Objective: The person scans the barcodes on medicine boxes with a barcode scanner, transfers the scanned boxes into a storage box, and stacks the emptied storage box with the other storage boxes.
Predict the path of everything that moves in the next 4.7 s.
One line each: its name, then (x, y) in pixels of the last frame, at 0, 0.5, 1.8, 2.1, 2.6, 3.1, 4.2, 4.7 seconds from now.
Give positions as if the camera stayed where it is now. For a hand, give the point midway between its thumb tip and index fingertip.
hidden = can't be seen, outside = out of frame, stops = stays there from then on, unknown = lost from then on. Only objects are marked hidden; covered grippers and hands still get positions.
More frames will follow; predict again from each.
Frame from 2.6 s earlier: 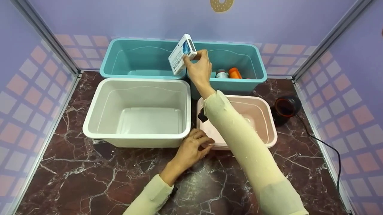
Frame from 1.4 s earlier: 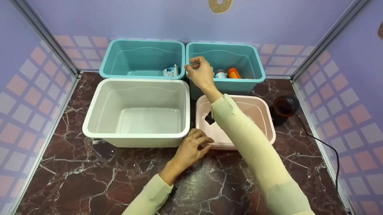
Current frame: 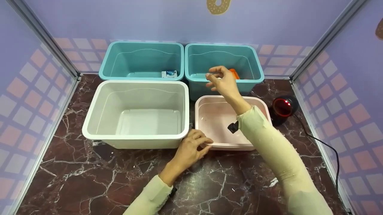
pink plastic storage box: (233, 122) (233, 122) (233, 122) (233, 122) (233, 122) (233, 122) (236, 123) (241, 120)
right hand: (205, 71) (213, 74) (237, 88) (244, 91) (255, 96) (262, 101) (266, 106) (271, 102)

